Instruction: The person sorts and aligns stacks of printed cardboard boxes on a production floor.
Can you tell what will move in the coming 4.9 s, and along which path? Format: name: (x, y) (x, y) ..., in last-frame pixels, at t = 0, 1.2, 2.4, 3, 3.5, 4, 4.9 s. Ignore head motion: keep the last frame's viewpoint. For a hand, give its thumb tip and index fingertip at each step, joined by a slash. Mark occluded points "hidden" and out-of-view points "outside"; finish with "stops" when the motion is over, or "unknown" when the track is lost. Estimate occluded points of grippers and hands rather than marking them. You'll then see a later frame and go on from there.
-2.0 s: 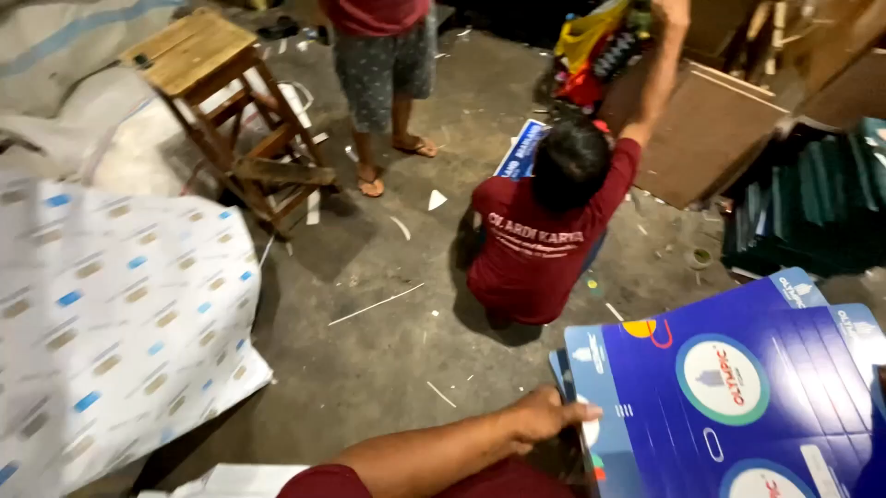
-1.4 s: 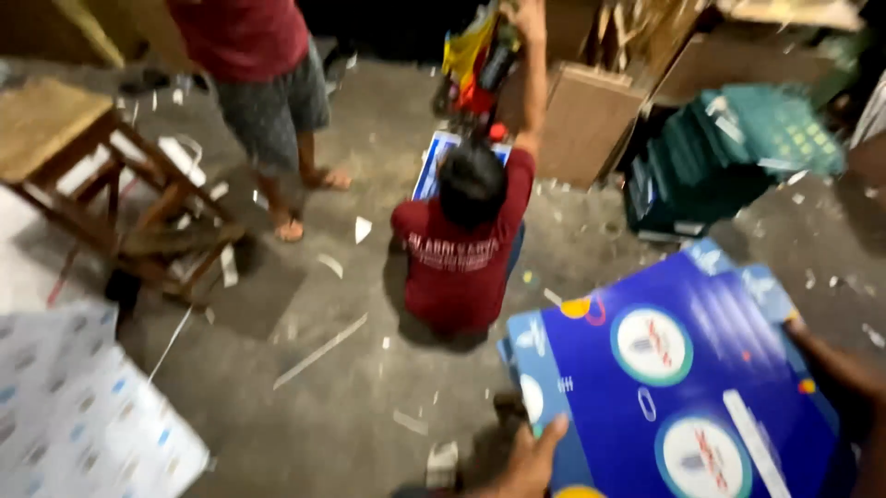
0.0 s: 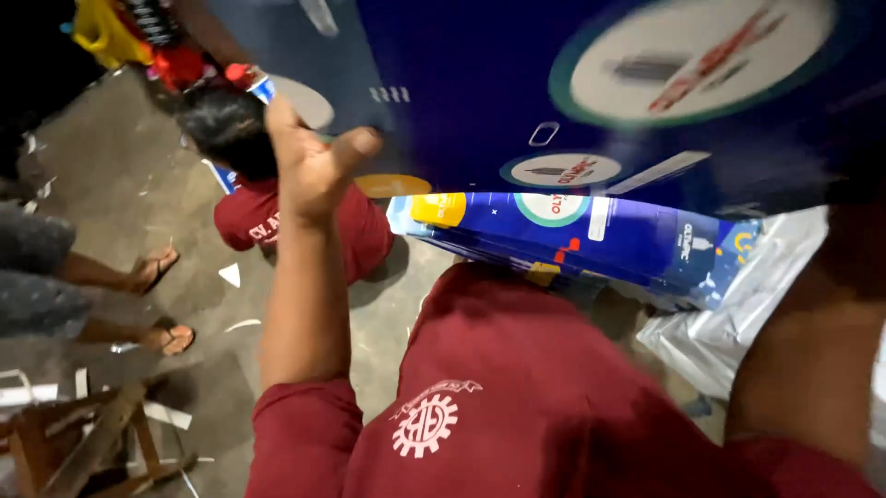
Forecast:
stack of blue printed cardboard box blanks: (581, 97) (607, 249) (553, 263) (560, 110) (591, 87) (574, 93) (556, 143)
left hand: (379, 144)/(347, 97) (407, 169)/(412, 135) (399, 199)/(378, 158) (408, 140)/(388, 105) (467, 36)/(451, 58) (459, 44)/(433, 80) (448, 74)/(428, 99)

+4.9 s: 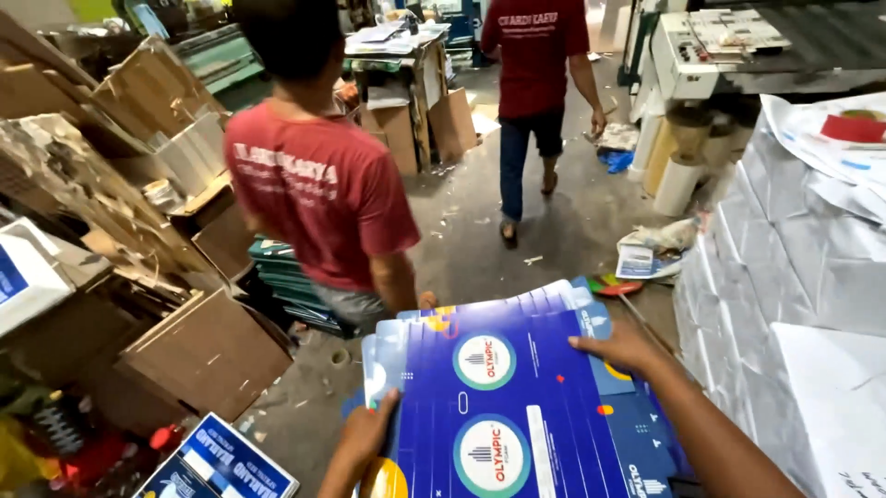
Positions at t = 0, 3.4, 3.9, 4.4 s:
stack of blue printed cardboard box blanks: (505, 408) (515, 450) (544, 380) (554, 360)
left hand: (392, 390)/(383, 411) outside (374, 450)/(364, 443) (384, 427)/(356, 364)
right hand: (574, 343)/(577, 329) (708, 447)/(699, 387) (715, 391)/(693, 332) (705, 355)/(711, 302)

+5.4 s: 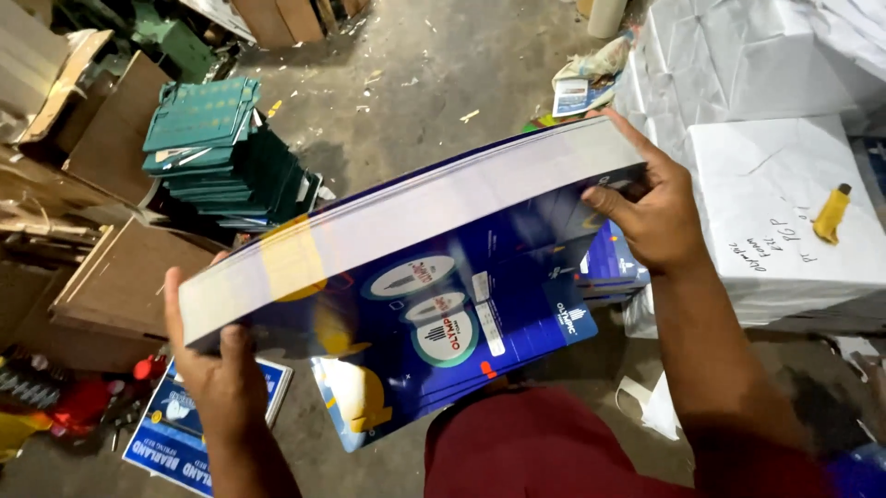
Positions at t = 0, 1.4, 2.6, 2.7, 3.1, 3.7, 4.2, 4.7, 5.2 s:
stack of blue printed cardboard box blanks: (422, 249) (393, 243) (419, 238) (410, 235) (429, 238) (412, 243) (446, 230) stops
left hand: (232, 320)/(174, 267) (394, 272)/(317, 197) (448, 239)/(398, 200) (448, 246)/(396, 212) (407, 234)/(397, 206) (421, 240)/(391, 206) (437, 240)/(388, 203) stops
right hand: (581, 193)/(603, 118) (504, 159)/(524, 143) (476, 198)/(491, 144) (508, 225)/(516, 139) (626, 192)/(548, 158) (657, 297)/(637, 209) (649, 279)/(635, 189) (632, 288)/(627, 198) (628, 291)/(623, 204)

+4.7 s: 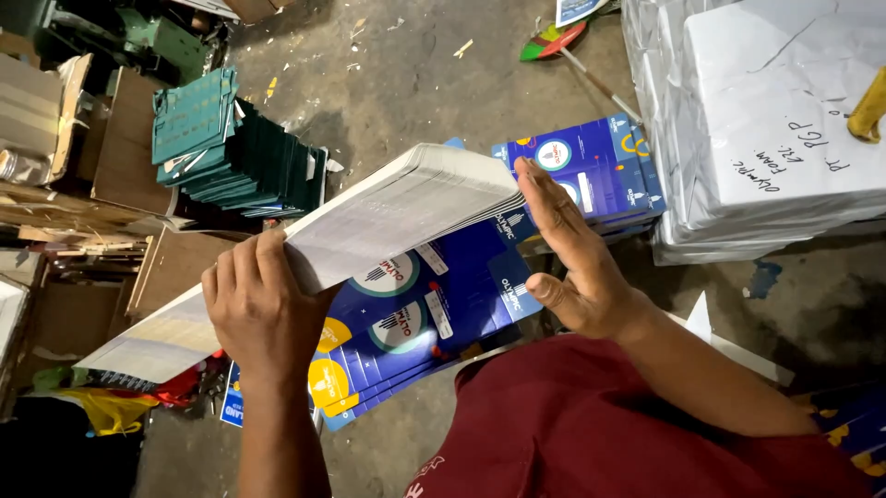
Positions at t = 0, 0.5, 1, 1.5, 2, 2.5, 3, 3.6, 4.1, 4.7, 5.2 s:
right hand: (529, 284)/(525, 174) (529, 285)/(523, 181) (510, 278)/(514, 177) (506, 287)/(518, 186) (503, 270)/(518, 173) (496, 286)/(511, 185) (497, 289)/(510, 189) (493, 283)/(508, 181) stops

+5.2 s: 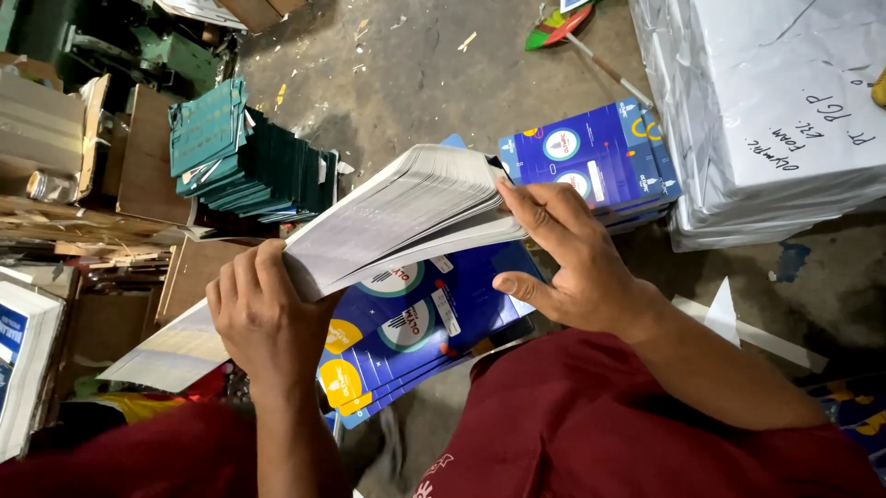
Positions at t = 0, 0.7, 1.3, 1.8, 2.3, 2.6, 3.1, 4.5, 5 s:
right hand: (492, 287)/(501, 182) (490, 273)/(504, 171) (487, 286)/(499, 183) (490, 289)/(499, 189) (480, 288)/(495, 181) (478, 291)/(492, 183) (487, 277)/(496, 199) (484, 283)/(495, 201) (470, 298)/(486, 186)

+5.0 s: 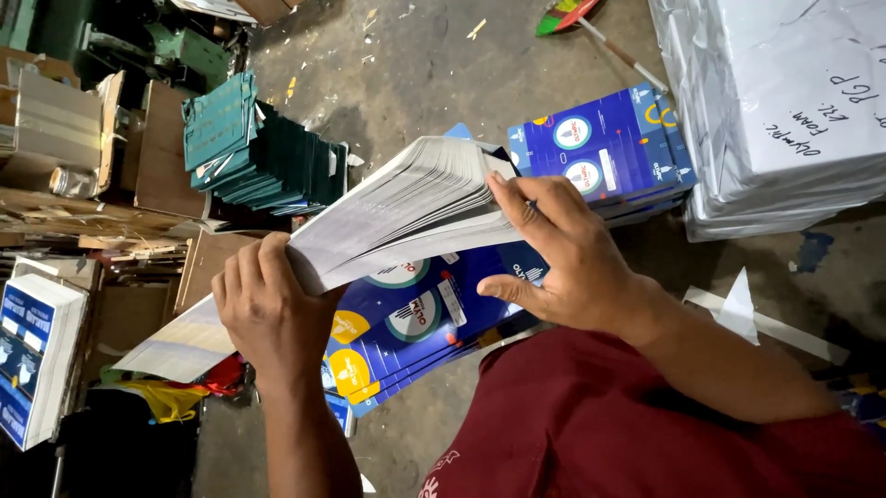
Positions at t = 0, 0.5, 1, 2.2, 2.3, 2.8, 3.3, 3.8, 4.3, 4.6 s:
left hand: (361, 252)/(283, 240) (361, 250)/(281, 239) (360, 252)/(283, 238) (359, 251)/(281, 239) (348, 242)/(281, 236) (324, 241)/(282, 241) (356, 246)/(281, 238) (336, 238)/(281, 235) (350, 244)/(282, 237) (328, 242)/(282, 233)
right hand: (477, 292)/(492, 179) (482, 287)/(494, 193) (473, 290)/(489, 174) (471, 289)/(484, 174) (470, 290)/(485, 175) (473, 293)/(485, 180) (466, 294)/(475, 171) (467, 299)/(480, 177) (471, 282)/(483, 162) (462, 290)/(475, 172)

